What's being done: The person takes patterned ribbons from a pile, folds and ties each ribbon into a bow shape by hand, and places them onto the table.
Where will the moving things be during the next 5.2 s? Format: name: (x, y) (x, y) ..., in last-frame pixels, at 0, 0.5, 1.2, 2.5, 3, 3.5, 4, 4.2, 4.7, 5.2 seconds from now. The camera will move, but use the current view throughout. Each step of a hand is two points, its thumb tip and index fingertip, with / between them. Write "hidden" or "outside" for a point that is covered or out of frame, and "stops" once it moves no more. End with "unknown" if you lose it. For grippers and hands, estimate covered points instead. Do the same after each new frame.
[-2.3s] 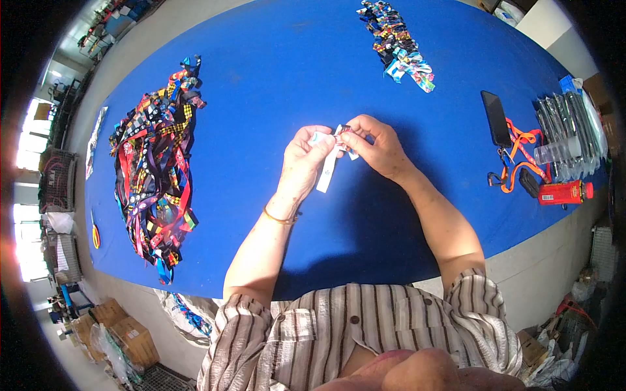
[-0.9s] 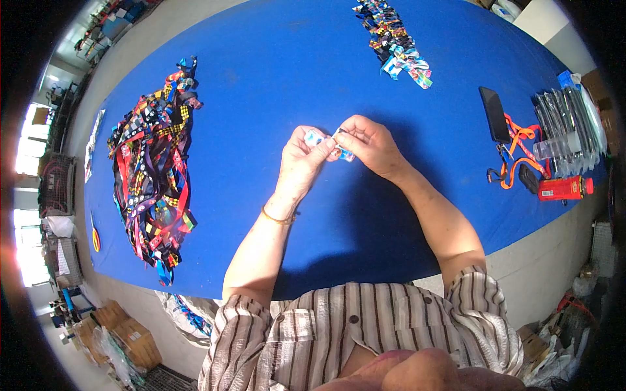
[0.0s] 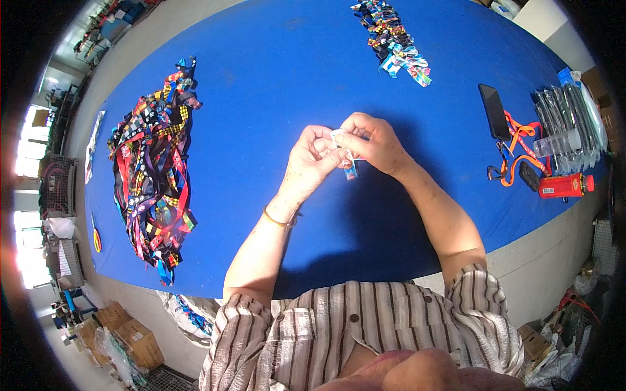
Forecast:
left hand: (343, 149)/(335, 132) (328, 145)/(328, 135) (337, 147)/(337, 143) (341, 150)/(338, 144) (341, 150)/(339, 146) (333, 143)/(331, 139) (326, 141)/(329, 143) (319, 148)/(317, 148) (337, 159)/(341, 140) (339, 167)/(343, 140)
right hand: (338, 135)/(342, 141) (347, 150)/(340, 138) (345, 132)/(346, 133) (344, 139)/(348, 137) (342, 140)/(348, 141) (342, 141)/(347, 139) (345, 137)/(350, 136) (346, 139)/(353, 138) (353, 131)/(358, 128) (339, 122)/(344, 120)

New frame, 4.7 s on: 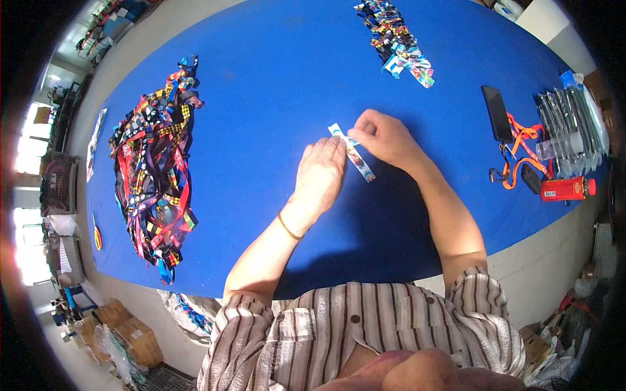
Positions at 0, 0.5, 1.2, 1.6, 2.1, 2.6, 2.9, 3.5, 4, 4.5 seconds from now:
white and light blue patterned ribbon: (351, 150) (350, 144) (349, 142) stops
left hand: (339, 160)/(343, 140) (342, 168)/(345, 141) (345, 166)/(346, 138) (345, 165)/(346, 138) (345, 165)/(348, 141) (345, 160)/(350, 141) (381, 162)/(387, 150) (363, 262)/(403, 291) (352, 248)/(329, 296) (198, 345)/(173, 348)
right hand: (355, 132)/(361, 129) (342, 122)/(347, 120) (356, 128)/(361, 120) (359, 135)/(367, 126) (360, 132)/(368, 125) (356, 136)/(365, 123) stops

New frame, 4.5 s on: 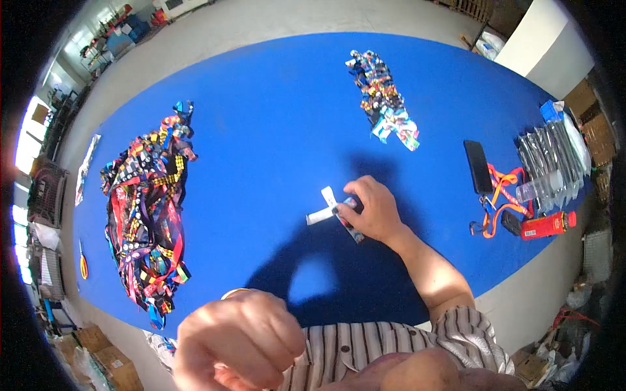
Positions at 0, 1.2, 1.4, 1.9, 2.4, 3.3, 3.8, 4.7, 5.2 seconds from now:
white and light blue patterned ribbon: (335, 209) (331, 208) (326, 194) (341, 217) (343, 201) (343, 194) (342, 191) stops
left hand: outside (376, 320)/(332, 300) (388, 250)/(363, 244) (333, 194)/(325, 205) (336, 198)/(324, 179) (329, 192)/(326, 191) (320, 196)/(325, 187) (336, 213)/(346, 187) (337, 213)/(349, 190)
right hand: (343, 207)/(351, 192) (341, 207)/(348, 193) (343, 208)/(348, 194) (345, 213)/(349, 203) (352, 201)/(355, 195) (350, 196)/(353, 191) (355, 190)/(360, 178) (359, 185)/(364, 173) (361, 183)/(366, 173)

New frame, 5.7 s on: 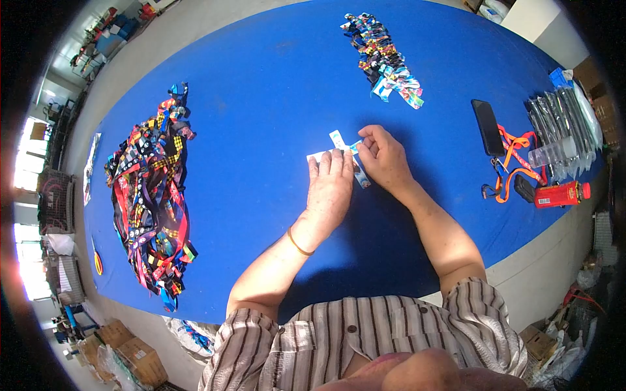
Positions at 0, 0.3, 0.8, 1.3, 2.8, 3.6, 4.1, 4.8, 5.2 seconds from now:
red patterned ribbon: (184, 232) (184, 232) (184, 232) (184, 232) (184, 232) (169, 250) (212, 226) (316, 203) (326, 228)
left hand: (340, 179)/(347, 150) (340, 181)/(346, 151) (342, 180)/(345, 151) (343, 179)/(344, 152) (319, 186)/(320, 176) (185, 203)/(184, 204) (254, 226)/(252, 226) (288, 226)/(283, 217) (310, 214)/(318, 199)
right hand: (362, 145)/(364, 135) (363, 144)/(364, 134) (363, 144)/(365, 135) (362, 145)/(364, 136) (367, 138)/(370, 133) (368, 138)/(370, 131) (354, 162)/(351, 151) (355, 201)/(358, 212) (328, 222)/(310, 215)

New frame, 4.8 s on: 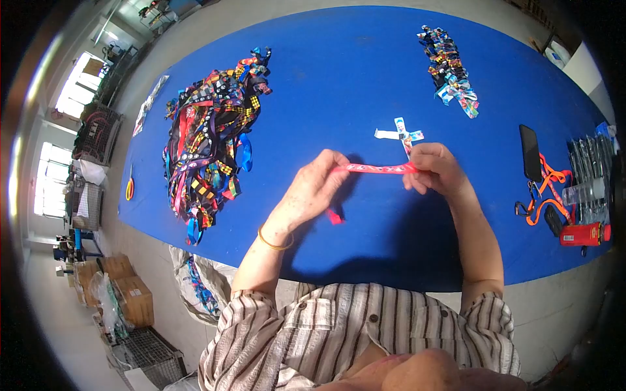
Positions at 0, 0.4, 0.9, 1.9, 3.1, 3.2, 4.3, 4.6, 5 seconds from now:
red patterned ribbon: (372, 169) (376, 192) (387, 184) (385, 178) (390, 194) (384, 189) (364, 172) (377, 185) (367, 180)
left hand: (348, 170)/(345, 163) (373, 159)/(380, 153) (374, 155)/(383, 155) (366, 151)/(373, 148) (384, 169)/(385, 176) (379, 163)/(379, 167) (345, 137)/(349, 143) (373, 158)/(373, 161) (367, 152)/(366, 152)
right hand: (410, 164)/(410, 177) (384, 175)/(369, 166) (394, 158)/(391, 164) (384, 174)/(374, 142) (385, 162)/(386, 161) (383, 161)/(385, 157) (370, 188)/(375, 185) (378, 162)/(383, 161) (371, 174)/(376, 161)

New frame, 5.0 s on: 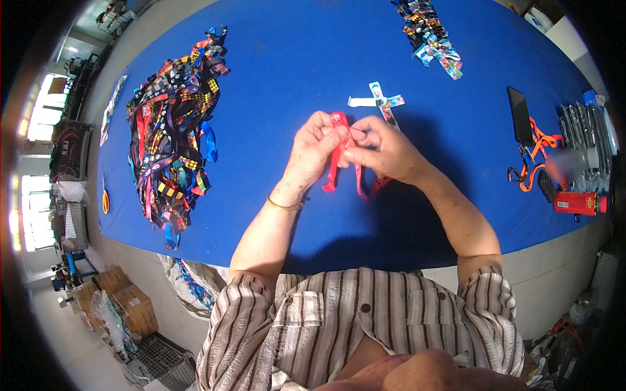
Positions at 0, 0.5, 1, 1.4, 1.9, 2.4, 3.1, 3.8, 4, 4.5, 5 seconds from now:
red patterned ribbon: (344, 152) (338, 136) (336, 136) (342, 151) (339, 141) (350, 148) (349, 134) (346, 142) (346, 144) (350, 136) (352, 136)
left hand: (341, 126)/(340, 125) (318, 116)/(320, 120) (306, 113)/(311, 113) (322, 123)/(326, 125) (313, 117)/(318, 120) (333, 126)/(337, 128) (330, 120)/(333, 119) (333, 124)/(339, 121) (340, 129)/(345, 126) (339, 122)/(343, 123) (344, 124)/(348, 123)
right hand: (348, 151)/(352, 134) (364, 136)/(368, 136) (358, 147)/(354, 150) (359, 147)/(343, 139) (357, 144)/(357, 143) (364, 133)/(361, 132) (375, 111)/(371, 114) (370, 121)/(365, 120) (368, 124)/(362, 121) (368, 127)/(361, 111) (365, 130)/(363, 114)

